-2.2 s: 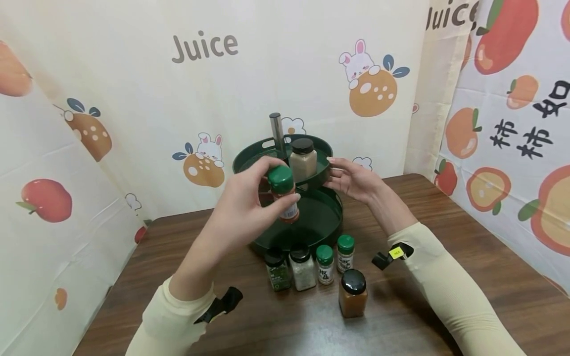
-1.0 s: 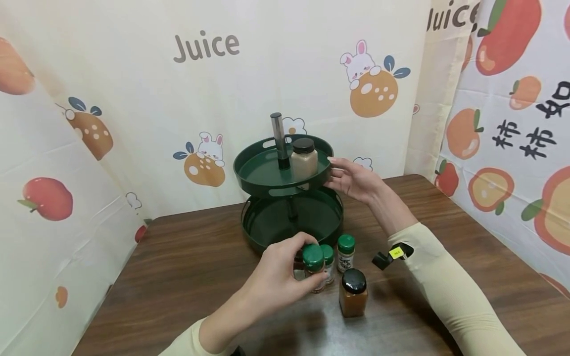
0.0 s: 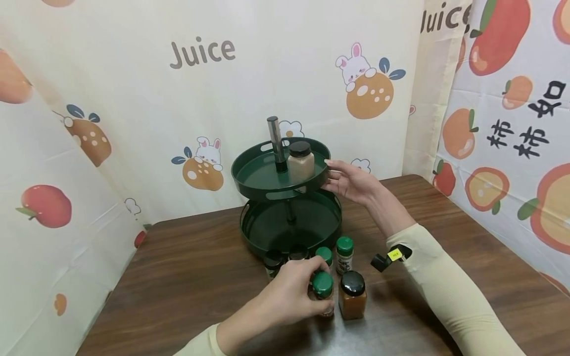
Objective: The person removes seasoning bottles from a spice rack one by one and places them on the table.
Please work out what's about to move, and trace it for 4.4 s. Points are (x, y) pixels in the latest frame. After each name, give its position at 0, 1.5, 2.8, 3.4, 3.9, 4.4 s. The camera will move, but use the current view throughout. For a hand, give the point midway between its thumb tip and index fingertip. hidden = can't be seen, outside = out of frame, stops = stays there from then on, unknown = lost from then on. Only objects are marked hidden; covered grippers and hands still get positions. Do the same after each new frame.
left hand: (333, 294) (333, 303) (325, 248) (312, 211) (290, 173) (289, 155)

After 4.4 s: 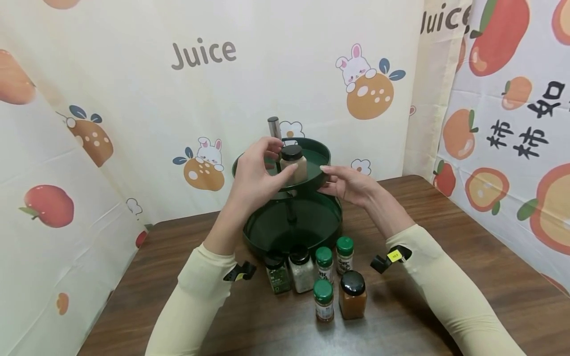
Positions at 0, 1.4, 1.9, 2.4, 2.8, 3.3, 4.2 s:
black-lidded square jar of beige powder: (293, 165) (293, 164) (293, 163) (293, 163) (291, 161) (284, 150) (283, 164)
left hand: (289, 155) (302, 159) (302, 160) (302, 161) (300, 158) (293, 142) (293, 155)

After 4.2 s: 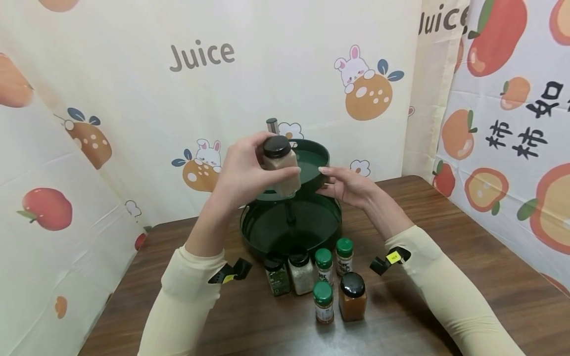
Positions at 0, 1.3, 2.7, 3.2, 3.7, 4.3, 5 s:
black-lidded square jar of beige powder: (281, 166) (301, 233) (307, 275) (310, 295) (310, 313) (315, 320) (314, 320)
left hand: (291, 157) (313, 226) (319, 274) (322, 296) (323, 316) (328, 324) (326, 324)

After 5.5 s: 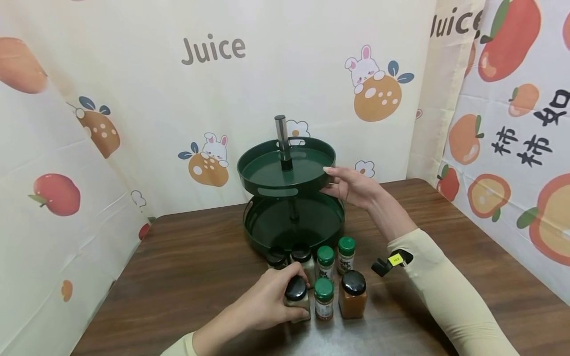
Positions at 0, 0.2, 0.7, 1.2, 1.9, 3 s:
left hand: (309, 303) (309, 303) (311, 300) (304, 278) (278, 224) (241, 192)
right hand: (321, 169) (321, 169) (321, 169) (321, 169) (323, 169) (336, 163)

